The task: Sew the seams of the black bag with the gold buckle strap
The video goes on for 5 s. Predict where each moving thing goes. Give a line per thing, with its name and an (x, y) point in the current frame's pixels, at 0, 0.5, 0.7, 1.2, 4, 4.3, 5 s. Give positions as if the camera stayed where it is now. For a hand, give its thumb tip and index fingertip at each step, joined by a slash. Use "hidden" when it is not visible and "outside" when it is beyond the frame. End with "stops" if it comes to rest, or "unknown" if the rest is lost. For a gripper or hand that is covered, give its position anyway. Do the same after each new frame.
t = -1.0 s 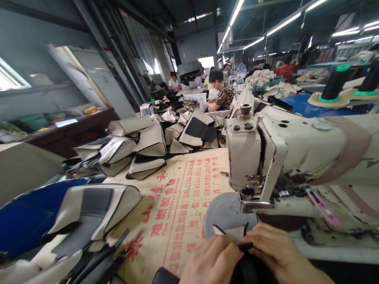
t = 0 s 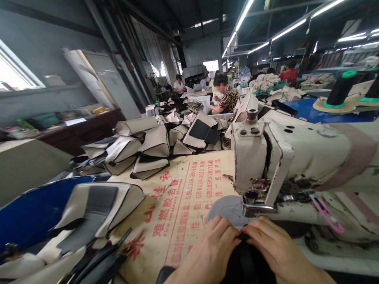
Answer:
black and beige bag with gold buckle strap: (244, 264) (239, 256) (241, 259) outside (191, 212) (188, 217) (192, 204)
left hand: (236, 241)/(243, 242) (232, 230)/(228, 238) (233, 228)/(227, 237) (208, 259)/(233, 236) (243, 228)/(236, 228) (244, 201)/(232, 207) (238, 197)/(239, 208)
right hand: (251, 243)/(239, 235) (241, 232)/(233, 231) (240, 231)/(230, 228) (240, 235)/(240, 241) unknown

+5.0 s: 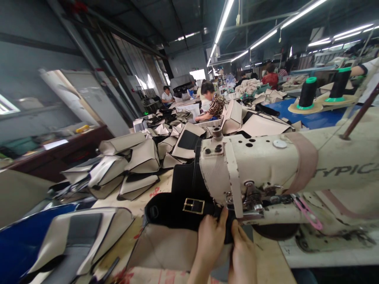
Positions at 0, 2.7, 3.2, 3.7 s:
right hand: (233, 221)/(226, 221) (245, 217)/(248, 235) unknown

